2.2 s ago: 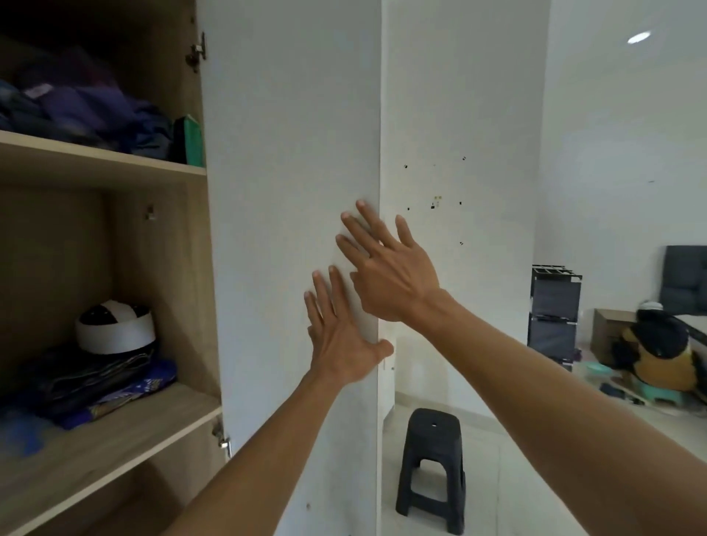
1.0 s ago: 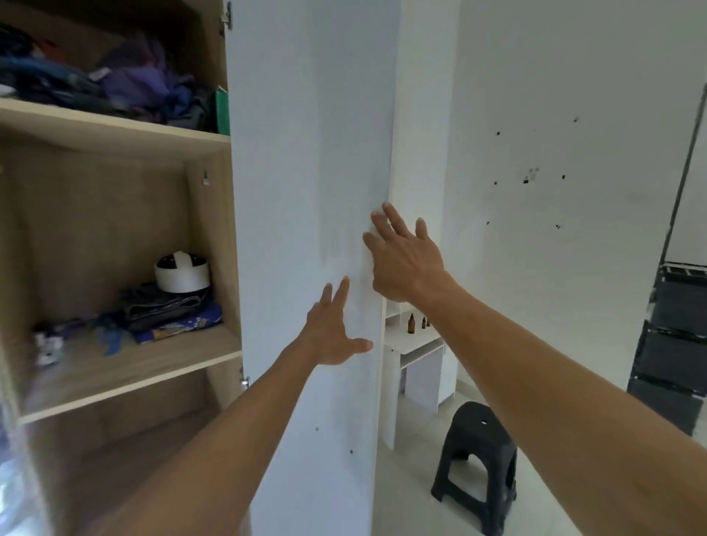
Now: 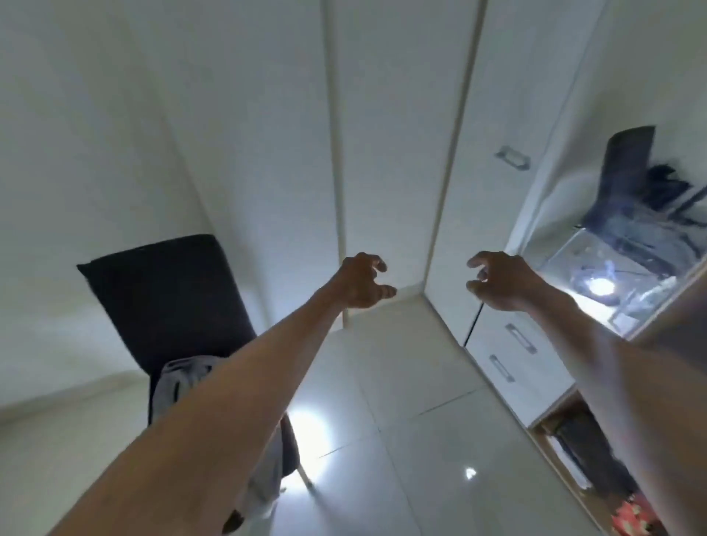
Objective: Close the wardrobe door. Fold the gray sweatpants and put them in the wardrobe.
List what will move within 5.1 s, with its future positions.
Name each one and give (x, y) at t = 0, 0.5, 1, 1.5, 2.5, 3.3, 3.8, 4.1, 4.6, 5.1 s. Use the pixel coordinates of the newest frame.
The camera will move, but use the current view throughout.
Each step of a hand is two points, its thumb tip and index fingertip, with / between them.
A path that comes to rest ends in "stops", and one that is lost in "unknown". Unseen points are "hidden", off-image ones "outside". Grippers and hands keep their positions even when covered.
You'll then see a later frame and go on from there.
gray sweatpants: (188, 381) (188, 381) (188, 381) (194, 411) (76, 472) outside outside outside outside outside
left hand: (399, 293)/(385, 273) (79, 382)/(71, 374) (127, 388)/(123, 391) (158, 379)/(170, 369) (18, 443)/outside outside outside outside outside outside
right hand: (471, 284)/(470, 267) (205, 352)/(211, 338) (196, 368)/(195, 361) (218, 370)/(211, 361) (139, 406)/(139, 408) outside/(34, 531) (39, 509)/outside outside outside outside

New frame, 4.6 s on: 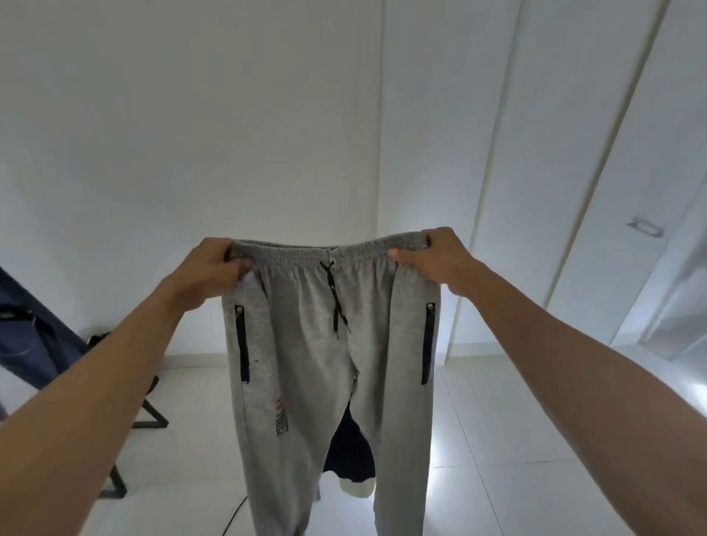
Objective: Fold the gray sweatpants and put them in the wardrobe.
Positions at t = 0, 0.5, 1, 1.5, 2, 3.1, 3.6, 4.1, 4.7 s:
gray sweatpants: (337, 381) (317, 396) (325, 396) (327, 383) (304, 388) (318, 423) (351, 384) (360, 383) (361, 395)
left hand: (245, 264)/(248, 268) (310, 263)/(312, 275) (316, 259)/(326, 262) (306, 259)/(316, 247) (254, 239)/(262, 235) (298, 354)/(298, 371) (330, 349)/(332, 360) (338, 342)/(339, 348) (340, 381)/(330, 391)
right hand: (387, 253)/(399, 255) (317, 279)/(320, 275) (321, 280)/(328, 275) (347, 278)/(348, 217) (323, 227)/(326, 220) (361, 347)/(365, 361) (370, 340)/(372, 355) (368, 338)/(369, 347) (377, 367)/(386, 369)

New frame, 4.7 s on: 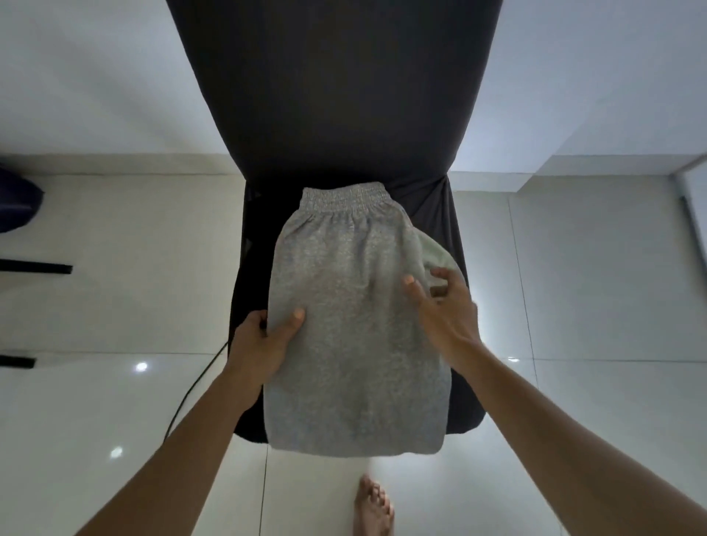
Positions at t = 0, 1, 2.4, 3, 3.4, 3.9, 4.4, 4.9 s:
gray sweatpants: (356, 348) (353, 399) outside outside outside outside outside (355, 414)
left hand: (302, 309)/(282, 315) (327, 509)/(320, 488) outside outside outside outside outside (306, 298)/(288, 358)
right hand: (409, 274)/(430, 268) (381, 511)/(387, 487) outside outside outside outside outside (427, 306)/(426, 356)

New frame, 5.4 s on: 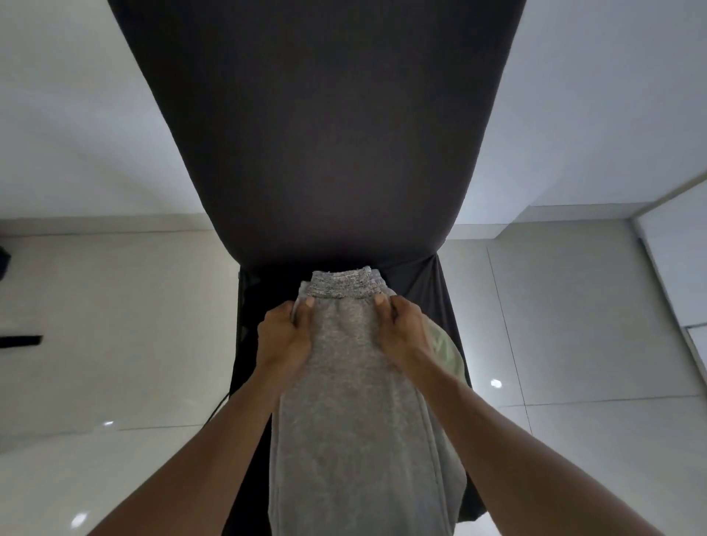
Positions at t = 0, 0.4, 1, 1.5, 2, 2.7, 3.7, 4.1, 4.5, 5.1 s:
gray sweatpants: (353, 409) (354, 418) (358, 426) (358, 428) (362, 436) (371, 487) (348, 334) (345, 331) (351, 337) (346, 343)
left hand: (308, 293)/(306, 326) (313, 327)/(298, 339) outside outside outside outside (283, 259)/(280, 267) (273, 334)/(269, 366) (263, 346)/(268, 379) (329, 343)/(306, 309)
right hand: (380, 292)/(383, 320) (387, 316)/(389, 330) outside outside outside outside (406, 254)/(408, 269) (424, 325)/(439, 341) (455, 332)/(453, 351) (365, 340)/(378, 302)

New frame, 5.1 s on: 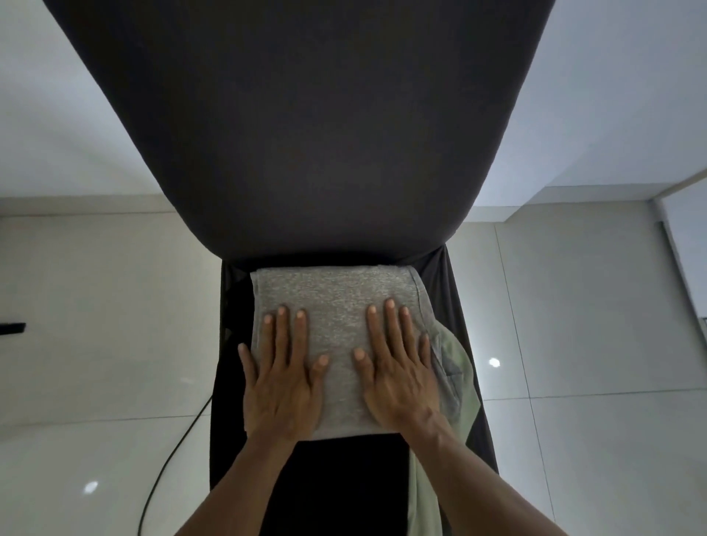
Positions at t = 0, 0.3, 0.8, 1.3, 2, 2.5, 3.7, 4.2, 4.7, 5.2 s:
gray sweatpants: (340, 351) (338, 350) (343, 356) (350, 352) (468, 375) outside hidden outside outside outside
left hand: (321, 352)/(295, 311) (296, 352)/(251, 329) (283, 371)/(268, 399) (293, 326)/(291, 337) (418, 378)/(382, 337) outside outside outside outside outside
right hand: (363, 348)/(378, 304) (372, 345)/(403, 305) (412, 392)/(446, 414) (461, 300)/(414, 333) (532, 385)/(514, 369) outside unknown

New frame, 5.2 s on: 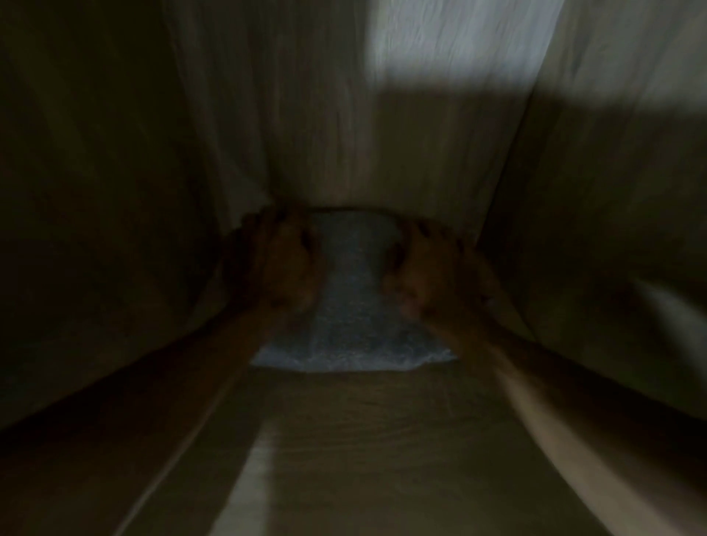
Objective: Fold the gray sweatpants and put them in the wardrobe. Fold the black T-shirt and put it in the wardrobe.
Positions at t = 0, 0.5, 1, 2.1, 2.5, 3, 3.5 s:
gray sweatpants: (351, 293) (347, 290) (310, 381) hidden hidden hidden hidden
left hand: (312, 226)/(300, 224) (312, 273)/(301, 259) outside unknown
right hand: (386, 252)/(398, 232) (373, 276)/(384, 246) (423, 499)/(445, 378) unknown

